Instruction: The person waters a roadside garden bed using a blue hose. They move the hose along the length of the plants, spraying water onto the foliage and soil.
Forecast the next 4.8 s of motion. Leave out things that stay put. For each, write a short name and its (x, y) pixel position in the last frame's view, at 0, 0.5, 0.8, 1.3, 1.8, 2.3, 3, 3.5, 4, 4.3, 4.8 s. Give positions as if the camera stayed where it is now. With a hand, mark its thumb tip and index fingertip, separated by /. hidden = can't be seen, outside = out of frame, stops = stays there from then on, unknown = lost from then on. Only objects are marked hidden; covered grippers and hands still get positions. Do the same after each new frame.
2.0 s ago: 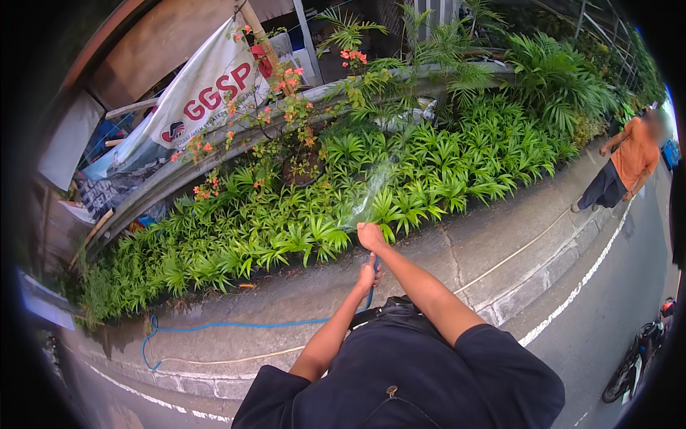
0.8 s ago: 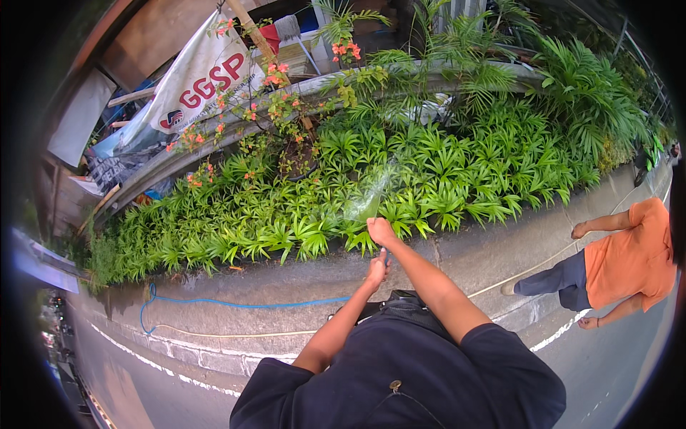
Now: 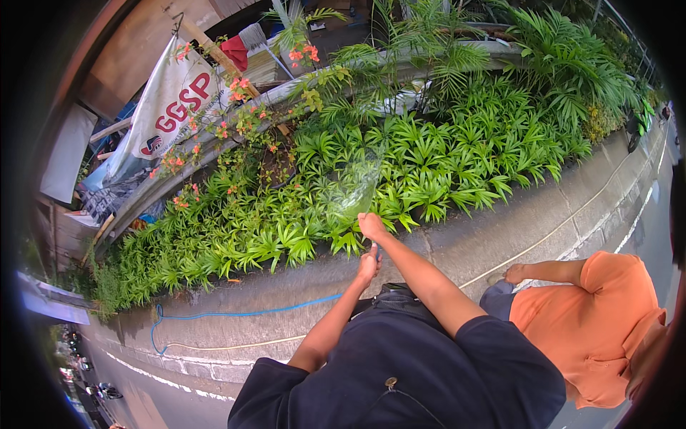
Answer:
blue garden hose: (376, 251) (368, 252) (342, 257) (315, 259) (313, 248) (316, 242) (297, 257) (288, 261) (325, 257) (308, 265) (305, 266)
left hand: (374, 243)/(379, 260) (366, 246)/(370, 262) (337, 249)/(342, 265) (309, 253)/(313, 269) (304, 243)/(312, 258) (309, 237)/(319, 253) (289, 252)/(301, 265) (283, 257)/(295, 271) (319, 254)/(323, 271) (300, 258)/(307, 274) (296, 260)/(304, 276)
right hand: (361, 215)/(363, 223) (353, 215)/(358, 226) (321, 221)/(329, 229) (303, 223)/(309, 233) (297, 215)/(304, 224) (299, 211)/(308, 221) (275, 227)/(284, 235) (267, 234)/(277, 241) (319, 226)/(324, 233) (289, 232)/(299, 240) (289, 235)/(297, 241)

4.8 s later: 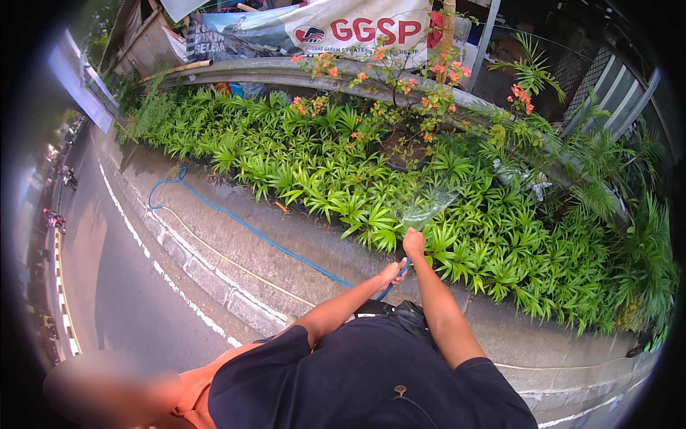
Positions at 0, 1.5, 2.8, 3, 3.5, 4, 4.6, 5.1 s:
blue garden hose: (405, 266) (428, 263) (450, 267) (439, 267) (454, 277) (445, 273) stops
left hand: (407, 257)/(402, 275) (430, 253)/(429, 269) (450, 259)/(455, 271) (441, 258)/(443, 272) (458, 269)/(453, 284) (449, 263)/(444, 280) stops
right hand: (411, 229)/(409, 237) (428, 222)/(426, 233) (449, 223)/(445, 233) (436, 225)/(433, 233) (466, 241)/(460, 250) (449, 233)/(446, 242) (443, 231)/(439, 239) (442, 234)/(439, 242)

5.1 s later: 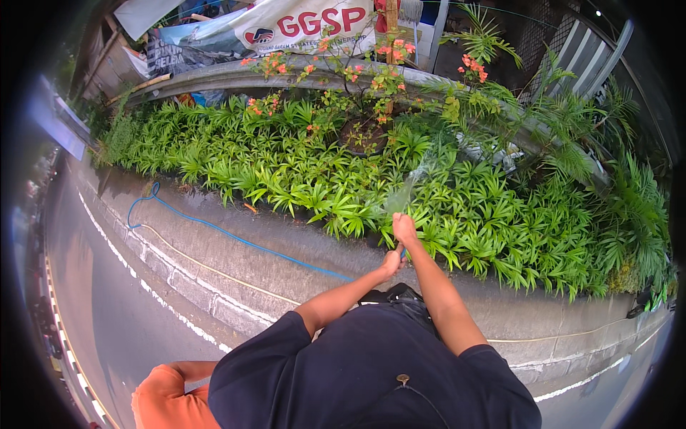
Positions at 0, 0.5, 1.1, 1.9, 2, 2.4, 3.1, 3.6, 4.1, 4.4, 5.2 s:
blue garden hose: (402, 252) (401, 253) (418, 267) (480, 281) (485, 280) (483, 274) (513, 227) (463, 268) (456, 272) (460, 270) (471, 282)
left hand: (403, 241)/(401, 260) (402, 241)/(400, 260) (423, 257)/(416, 273) (488, 273)/(481, 286) (492, 273)/(486, 286) (489, 269)/(481, 282) (518, 227)/(511, 241) (472, 264)/(467, 276) (464, 268)/(459, 279) (464, 267)/(460, 278) (476, 280)/(470, 291)
right hand: (397, 213)/(397, 222) (398, 213)/(397, 223) (427, 228)/(423, 238) (498, 244)/(491, 252) (504, 244)/(496, 252) (506, 243)/(496, 248) (541, 200)/(528, 204) (482, 238)/(472, 246) (474, 241)/(464, 248) (476, 240)/(466, 248) (492, 254)/(479, 263)

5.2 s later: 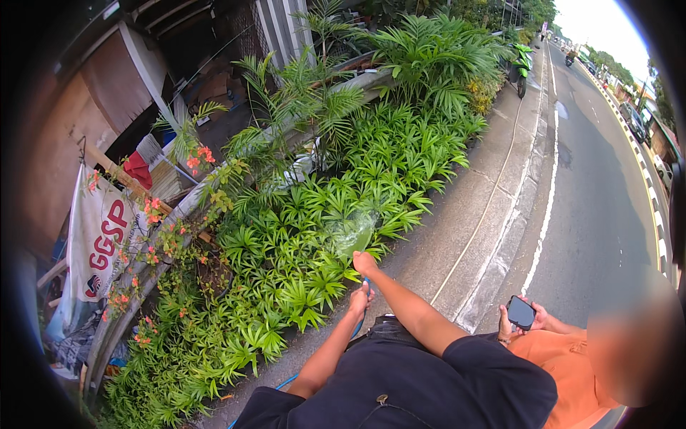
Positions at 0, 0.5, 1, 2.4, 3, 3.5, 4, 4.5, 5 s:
blue garden hose: (367, 285) (366, 285) (368, 288) (385, 273) (387, 268) (344, 296) (352, 290) (365, 291) (378, 296)
left hand: (366, 282)/(373, 293) (365, 283)/(371, 293) (367, 283)/(373, 292) (384, 271)/(391, 278) (387, 268)/(394, 274) (342, 295)/(353, 297) (349, 290)/(358, 295) (363, 290)/(371, 296) (376, 295)/(383, 301)
right hand: (357, 250)/(358, 265) (353, 253)/(356, 264) (352, 254)/(356, 263) (380, 235)/(379, 244) (378, 235)/(379, 247) (316, 271)/(322, 278) (334, 261)/(338, 270) (352, 257)/(355, 272) (369, 261)/(370, 272)

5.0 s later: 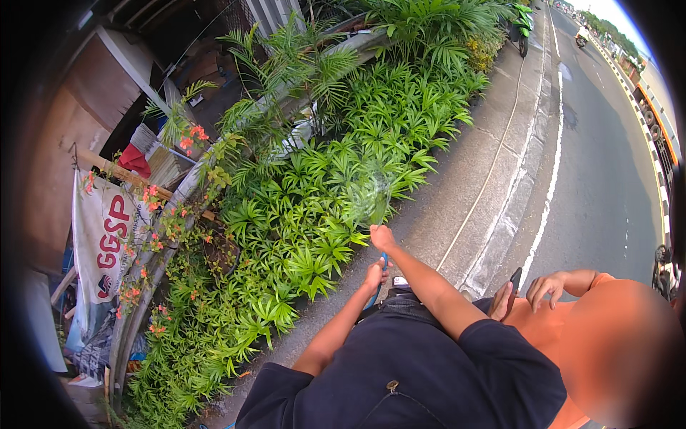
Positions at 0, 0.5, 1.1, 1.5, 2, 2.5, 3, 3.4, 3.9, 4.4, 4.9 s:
blue garden hose: (385, 261) (394, 258) (400, 256) (402, 256) (404, 254) (385, 264) (329, 312) (312, 331) (341, 308) (367, 287) (368, 283)
left hand: (382, 259)/(391, 266) (392, 256)/(400, 263) (398, 252)/(406, 259) (401, 252)/(408, 259) (402, 250)/(410, 256) (383, 263)/(393, 268) (325, 310)/(336, 310) (305, 328)/(315, 329) (336, 304)/(342, 310) (363, 282)/(373, 287) (362, 280)/(373, 283)
right hand: (374, 224)/(375, 235) (385, 221)/(388, 232) (392, 217)/(393, 226) (396, 217)/(397, 227) (397, 215)/(397, 225) (366, 235)/(371, 243) (297, 295)/(308, 299) (280, 314)/(288, 316) (313, 282)/(321, 286) (345, 255)/(351, 261) (342, 255)/(350, 261)

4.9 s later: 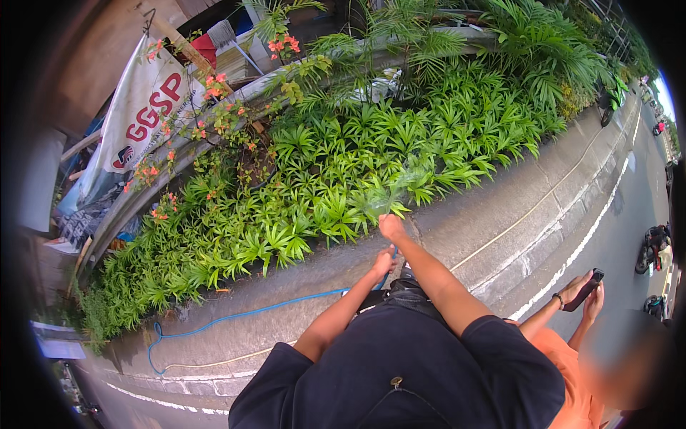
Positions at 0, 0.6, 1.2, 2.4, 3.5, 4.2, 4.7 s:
blue garden hose: (394, 251) (376, 253) (401, 245) (330, 258) (391, 240) (423, 224) (436, 213)
left hand: (392, 245)/(400, 254) (375, 246)/(381, 254) (399, 239)/(404, 248) (324, 252)/(332, 258) (391, 234)/(395, 243) (423, 217)/(427, 227) (436, 210)/(439, 219)
right hand: (382, 214)/(385, 223) (357, 218)/(361, 226) (388, 207)/(391, 217) (300, 227)/(307, 234) (377, 204)/(379, 212) (415, 186)/(415, 195) (435, 178)/(431, 186)

